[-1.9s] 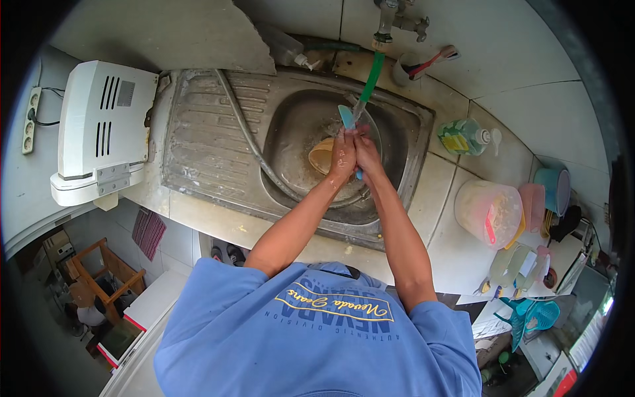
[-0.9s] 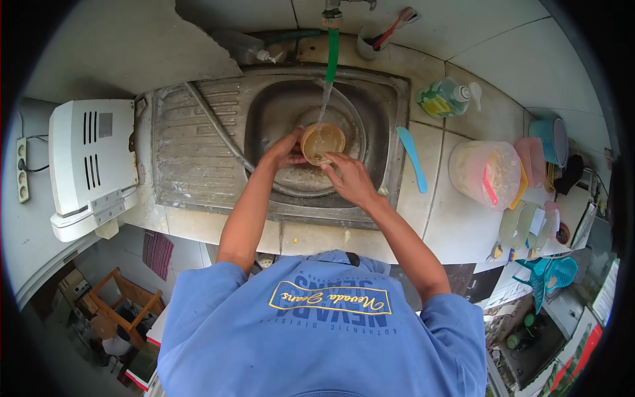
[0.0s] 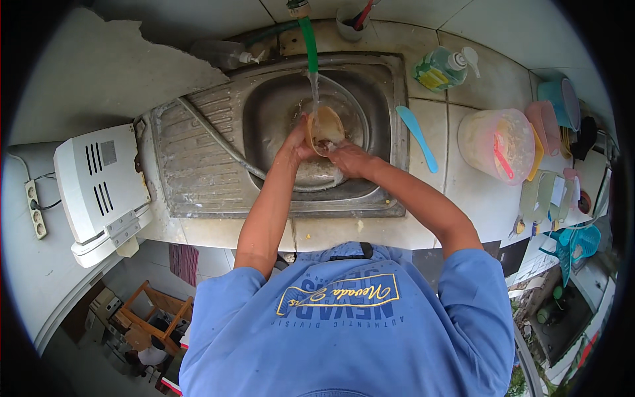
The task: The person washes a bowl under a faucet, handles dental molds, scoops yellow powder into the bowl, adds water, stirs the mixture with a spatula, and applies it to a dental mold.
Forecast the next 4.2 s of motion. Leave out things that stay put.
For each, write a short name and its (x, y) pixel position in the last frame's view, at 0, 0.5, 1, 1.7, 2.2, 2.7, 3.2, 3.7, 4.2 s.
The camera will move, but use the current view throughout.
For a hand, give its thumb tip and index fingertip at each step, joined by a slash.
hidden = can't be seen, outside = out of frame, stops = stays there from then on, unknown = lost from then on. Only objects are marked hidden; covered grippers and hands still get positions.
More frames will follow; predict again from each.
orange mixing bowl: (325, 130) (325, 146) (334, 138) (315, 129) (342, 140) (313, 127) (305, 132) (306, 131) (316, 123)
left hand: (303, 108)/(328, 112) (300, 106)/(314, 112) (314, 105)/(314, 105) (287, 117)/(303, 115) (323, 111)/(324, 111) (291, 123)/(304, 117) (285, 121)/(303, 114) (290, 117)/(307, 112) (301, 106)/(309, 99)
right hand: (329, 158)/(318, 149) (308, 117)/(308, 115) (316, 104)/(313, 108) (304, 158)/(292, 144) (327, 99)/(329, 119) (316, 150)/(298, 130) (315, 166)/(302, 146) (324, 164)/(305, 152) (330, 105)/(325, 117)

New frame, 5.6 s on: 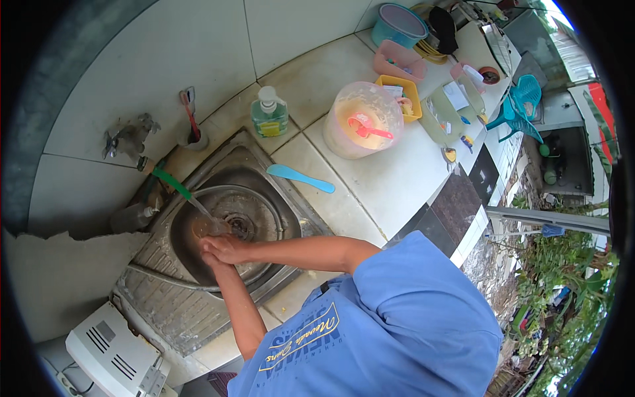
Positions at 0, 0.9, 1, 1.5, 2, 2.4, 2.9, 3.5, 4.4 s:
orange mixing bowl: (209, 233) (246, 239) (242, 239) (215, 252) (214, 270) (202, 296) (199, 288) (196, 276) (352, 229)
metal faucet handle: (146, 124) (146, 124) (146, 124) (146, 124) (146, 124) (136, 107) (151, 123) stops
left hand: (203, 237)/(211, 225) (233, 217)/(234, 216) (231, 227)/(226, 222) (193, 256)/(202, 247) (195, 277)/(201, 261) (188, 288)/(193, 270) (177, 285)/(176, 270) (177, 258)/(158, 251) (318, 212)/(325, 209)
right hand: (205, 242)/(204, 238) (231, 204)/(228, 216) (232, 205)/(226, 215) (221, 228)/(217, 230) (181, 189)/(184, 178) (131, 125)/(135, 112) (224, 231)/(227, 222) (414, 294)/(414, 295) (405, 97)/(405, 94)

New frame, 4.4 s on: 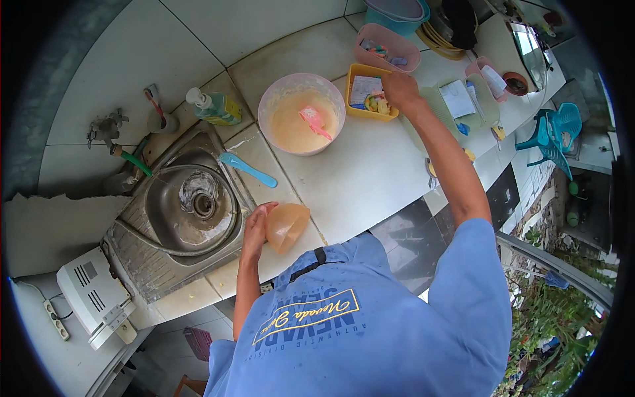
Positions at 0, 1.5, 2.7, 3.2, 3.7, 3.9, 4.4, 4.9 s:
orange mixing bowl: (287, 227) (254, 213) stops
yellow plaster dental cast: (375, 102) (356, 168) (316, 188) (316, 193) (308, 201) stops
pink and white dental cast: (383, 99) (362, 163) (392, 134) (368, 171) (339, 194) (331, 194) (324, 207) (322, 210)
left hand: (261, 203)/(273, 201) (357, 176)/(349, 155) (298, 207)/(296, 166) (313, 209)/(306, 170) (298, 215)/(305, 176) (293, 215)/(304, 177) (302, 220)/(302, 178) (301, 227)/(291, 181)
right hand: (390, 88)/(390, 84) (362, 155)/(367, 139) (403, 121)/(391, 125) (386, 157)/(359, 148) (336, 230)/(343, 152) (327, 234)/(335, 159) (319, 246)/(327, 173) (316, 252)/(319, 177)

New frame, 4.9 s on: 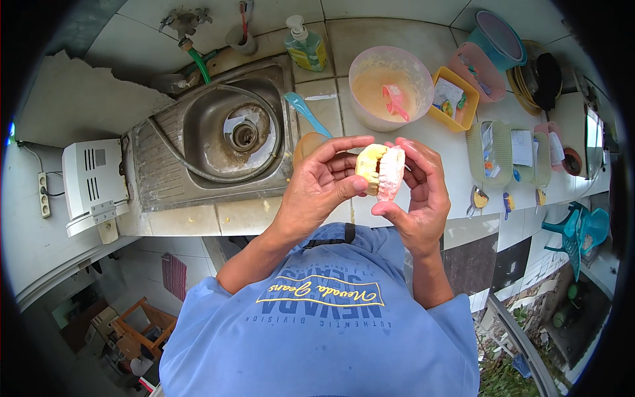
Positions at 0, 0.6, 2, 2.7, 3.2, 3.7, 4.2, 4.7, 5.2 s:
yellow plaster dental cast: (369, 167) (371, 169) (367, 161) (369, 159) (375, 163) (374, 171) (377, 170) (376, 163) (381, 171)
pink and white dental cast: (392, 173) (392, 178) (385, 168) (387, 168) (393, 174) (393, 182) (395, 181) (388, 178) (384, 190)
left hand: (367, 179)/(369, 134) (364, 188)/(369, 140) (359, 158)/(369, 133) (362, 156)/(369, 134) (361, 171)/(372, 138) (359, 180)/(373, 146) (363, 181)/(375, 145) (392, 210)/(376, 140) (375, 198)/(380, 146)
right hand: (370, 212)/(402, 141) (368, 210)/(406, 153) (372, 192)/(399, 139) (372, 195)/(400, 140) (369, 199)/(408, 150) (369, 212)/(410, 159) (371, 214)/(414, 156) (366, 200)/(410, 164) (383, 199)/(402, 160)

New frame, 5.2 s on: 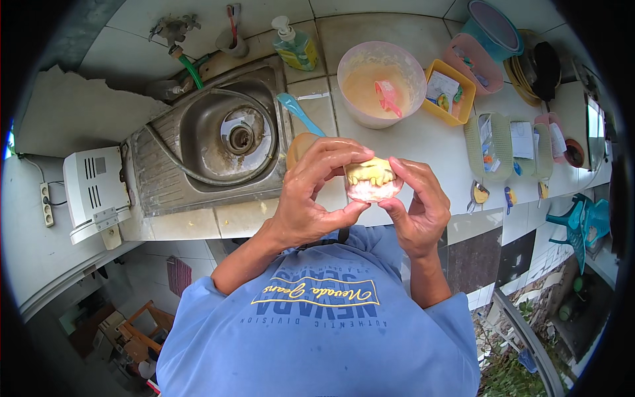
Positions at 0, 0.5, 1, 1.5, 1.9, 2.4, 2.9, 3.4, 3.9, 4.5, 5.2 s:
yellow plaster dental cast: (370, 172) (366, 170) (382, 154) (389, 156) (386, 164) (385, 167) (386, 165) (385, 167) (383, 166) (396, 163) (391, 168)
pink and white dental cast: (374, 191) (363, 190) (369, 166) (368, 157) (367, 160) (366, 163) (367, 170) (367, 172) (366, 171) (366, 168) (372, 172)
left hand: (365, 199)/(368, 146) (366, 203)/(356, 143) (372, 177)/(352, 137) (365, 164)/(361, 123) (363, 173)/(361, 133) (363, 179)/(358, 137) (365, 179)/(362, 138) (363, 179)/(362, 140) (364, 180)/(362, 141) (364, 174)/(360, 137) (370, 185)/(366, 139)
right hand: (373, 200)/(392, 159) (366, 206)/(385, 156) (368, 190)/(403, 148) (388, 178)/(405, 144) (375, 190)/(397, 146) (374, 194)/(395, 147) (376, 186)/(397, 141) (375, 188)/(392, 143) (375, 186)/(389, 144) (404, 178)/(398, 138) (383, 191)/(399, 143)

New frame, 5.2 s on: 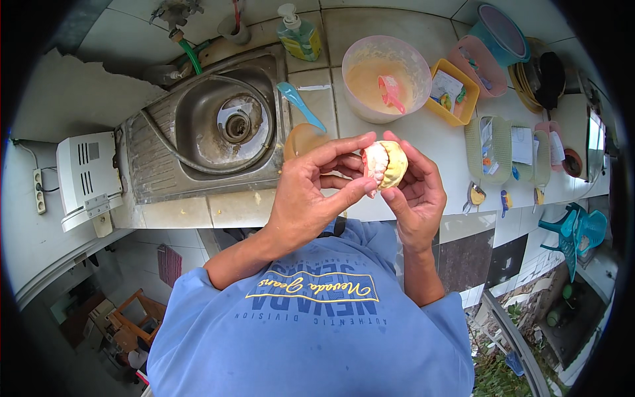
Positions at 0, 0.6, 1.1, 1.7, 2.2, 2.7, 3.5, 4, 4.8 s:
left hand: (371, 180)/(369, 133) (367, 187)/(367, 132) (364, 189)/(361, 137) (365, 196)/(363, 143) (368, 197)/(365, 143) (364, 185)/(360, 133) (368, 179)/(366, 136) (371, 173)/(366, 136) (370, 167)/(370, 146)
right hand: (383, 187)/(402, 139) (396, 190)/(405, 150) (393, 190)/(401, 152) (395, 193)/(402, 155) (393, 196)/(402, 158) (378, 194)/(395, 143) (380, 187)/(395, 141) (383, 185)/(394, 143) (380, 187)/(391, 159)

